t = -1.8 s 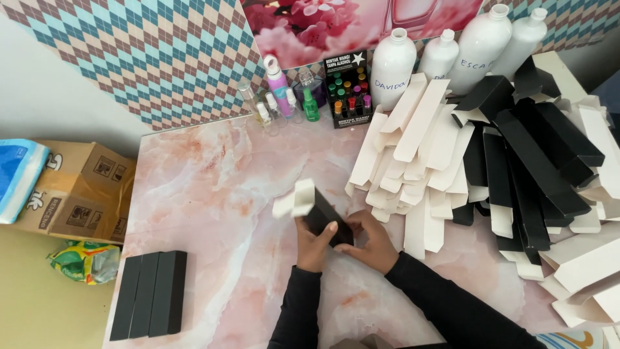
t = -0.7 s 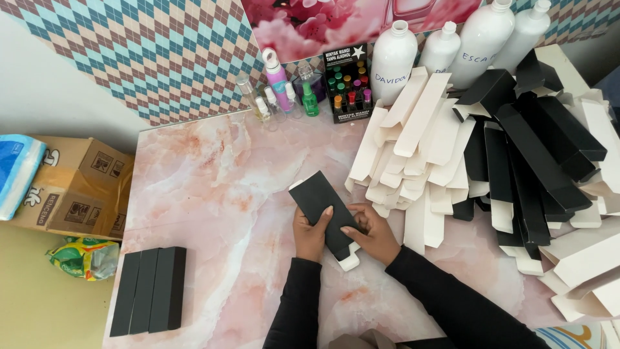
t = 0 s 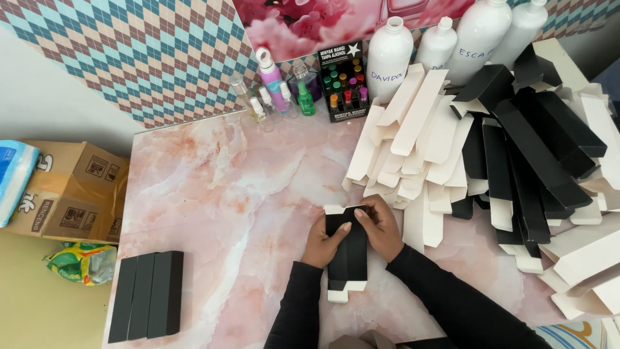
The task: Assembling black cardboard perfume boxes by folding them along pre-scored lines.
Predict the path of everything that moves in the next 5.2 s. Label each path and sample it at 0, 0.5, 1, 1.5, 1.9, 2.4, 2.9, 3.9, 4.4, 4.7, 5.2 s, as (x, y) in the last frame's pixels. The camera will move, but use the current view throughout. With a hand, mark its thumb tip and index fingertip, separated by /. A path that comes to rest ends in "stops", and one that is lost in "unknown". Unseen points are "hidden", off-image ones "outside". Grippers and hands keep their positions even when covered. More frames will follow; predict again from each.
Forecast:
black cardboard perfume box: (347, 250) (349, 252) (349, 256) (346, 254) (346, 253) (338, 246) (347, 223) (317, 205) (344, 185) (335, 188) (328, 188)
left hand: (348, 222)/(348, 213) (351, 220)/(344, 217) (339, 214)/(326, 211) (340, 213)/(332, 207) (337, 212)/(326, 207) (316, 207)/(313, 216) (341, 217)/(333, 200) (316, 205)/(303, 198) (343, 217)/(337, 207) (342, 215)/(338, 210) (335, 212)/(328, 212)
right hand: (359, 208)/(356, 207) (355, 208)/(356, 210) (356, 209)/(361, 220) (363, 203)/(365, 221) (363, 202)/(367, 220) (341, 243)/(337, 223) (359, 210)/(363, 197) (338, 241)/(336, 231) (354, 216)/(370, 213) (355, 215)/(363, 214) (357, 221)/(353, 209)

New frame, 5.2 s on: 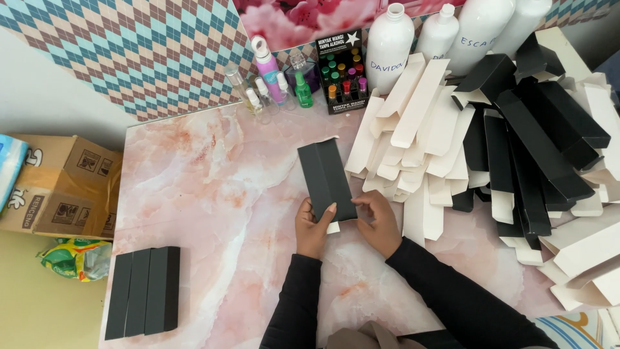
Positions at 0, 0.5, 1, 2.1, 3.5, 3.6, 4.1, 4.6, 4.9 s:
black cardboard perfume box: (326, 181) (327, 182) (337, 198) (348, 248) (353, 261) (353, 261) (355, 259) (341, 248) (350, 240)
left hand: (335, 205)/(327, 205) (339, 208)/(329, 202) (340, 211)/(336, 204) (359, 266)/(336, 220) (357, 275)/(346, 264) (360, 276)/(348, 266) (359, 275)/(354, 269) (331, 263)/(307, 263) (322, 256)/(301, 256)
right hand: (356, 214)/(353, 202) (347, 218)/(355, 189) (349, 215)/(356, 217) (346, 268)/(340, 259) (373, 275)/(367, 272) (373, 274)/(367, 271) (373, 275)/(366, 270) (356, 297)/(362, 286) (364, 259)/(351, 232)

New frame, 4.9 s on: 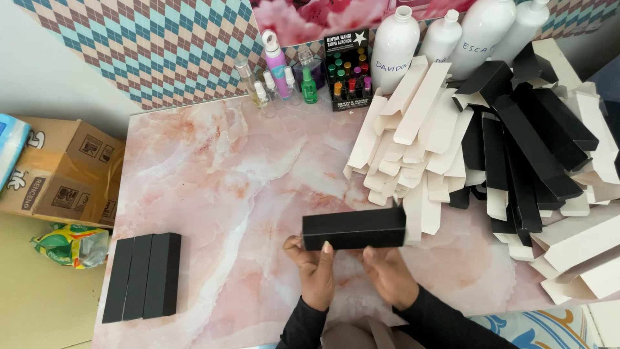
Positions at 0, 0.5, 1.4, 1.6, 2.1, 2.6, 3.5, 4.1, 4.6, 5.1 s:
black cardboard perfume box: (354, 230) (351, 243) (356, 246) (355, 246) (356, 244) (352, 255) (343, 243) (355, 247) (355, 246) (357, 252)
left hand: (326, 244)/(306, 244) (354, 260)/(337, 233) (353, 259)/(342, 244) (353, 257)/(343, 248) (354, 258)/(352, 253) (339, 244)/(327, 216) (346, 261)/(319, 223) (356, 262)/(350, 254) (356, 264)/(351, 255) (360, 270)/(353, 264)
right hand: (367, 248)/(353, 223) (356, 261)/(353, 227) (370, 262)/(378, 251) (374, 256)/(366, 254) (371, 258)/(364, 253) (352, 222)/(344, 212) (346, 239)/(348, 202) (377, 248)/(367, 225) (370, 258)/(363, 253) (363, 269)/(366, 267)

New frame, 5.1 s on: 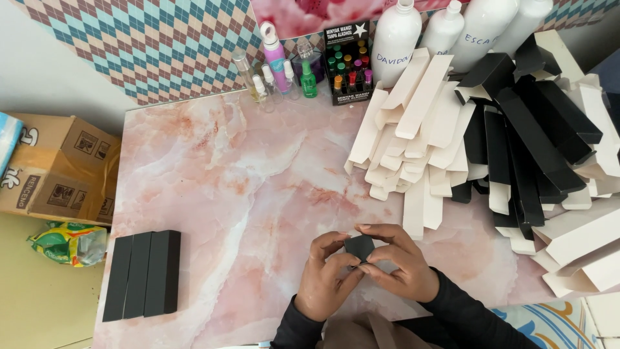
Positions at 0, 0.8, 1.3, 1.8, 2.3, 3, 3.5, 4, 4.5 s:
black cardboard perfume box: (359, 248) (360, 252) (361, 253) (359, 251) (349, 243) (340, 238) (340, 238) (346, 240) (346, 240)
left hand: (363, 266)/(356, 260) (361, 268)/(353, 257) (362, 269)/(349, 257) (369, 268)/(343, 251) (348, 255)/(325, 218) (353, 281)/(331, 234) (351, 280)/(328, 233) (358, 282)/(330, 233) (359, 282)/(347, 240)
right hand: (366, 265)/(369, 263) (365, 268)/(373, 258) (367, 268)/(370, 264) (363, 267)/(369, 261) (352, 240)/(359, 194) (336, 257)/(340, 190) (335, 195)/(342, 193) (340, 265)/(334, 208) (341, 196)/(350, 195)

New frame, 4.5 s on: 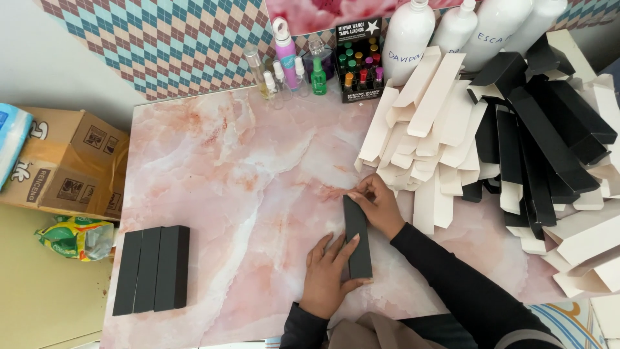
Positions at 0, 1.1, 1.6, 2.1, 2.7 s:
black cardboard perfume box: (357, 237) (354, 230) (316, 242) (223, 268) (177, 265)
left hand: (370, 279)/(358, 236) (364, 272)/(342, 234) (317, 282)/(318, 262) (229, 310)/(227, 294) (182, 314)/(186, 295)
right hand: (352, 193)/(361, 192) (358, 192)/(355, 184) (326, 212)/(321, 203) (227, 252)/(222, 237) (182, 252)/(181, 237)

